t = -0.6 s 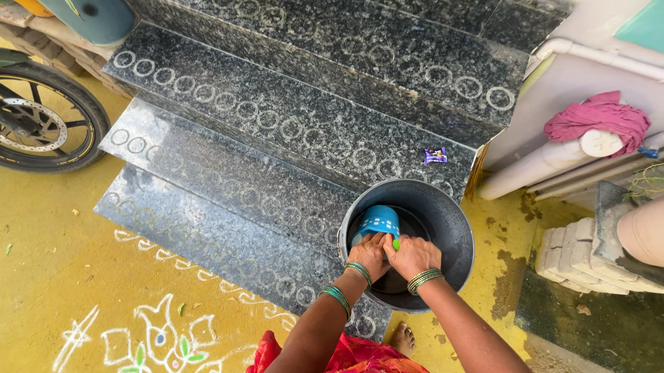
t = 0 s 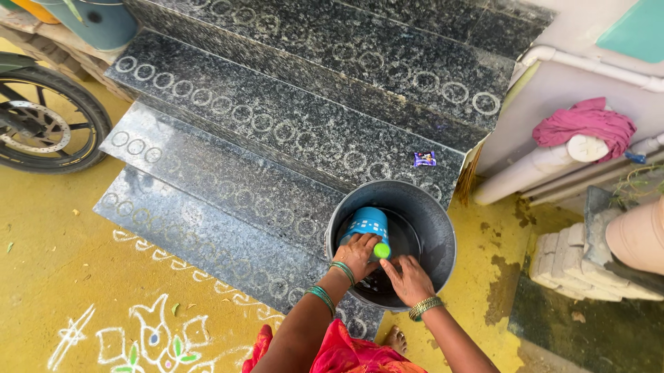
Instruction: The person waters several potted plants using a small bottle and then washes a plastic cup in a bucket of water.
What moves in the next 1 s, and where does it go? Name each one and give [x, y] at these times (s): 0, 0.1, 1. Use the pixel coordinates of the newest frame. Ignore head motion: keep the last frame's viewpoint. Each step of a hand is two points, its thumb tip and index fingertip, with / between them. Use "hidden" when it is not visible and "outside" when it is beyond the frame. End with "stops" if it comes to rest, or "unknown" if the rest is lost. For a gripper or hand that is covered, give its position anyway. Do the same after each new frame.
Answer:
small plastic bottle with green cap: [376, 251] [382, 254] [413, 269]
left hand: [378, 265]/[380, 238] [378, 264]/[384, 240] [423, 295]/[437, 258]
right hand: [382, 263]/[396, 264] [388, 267]/[400, 262] [441, 299]/[425, 280]

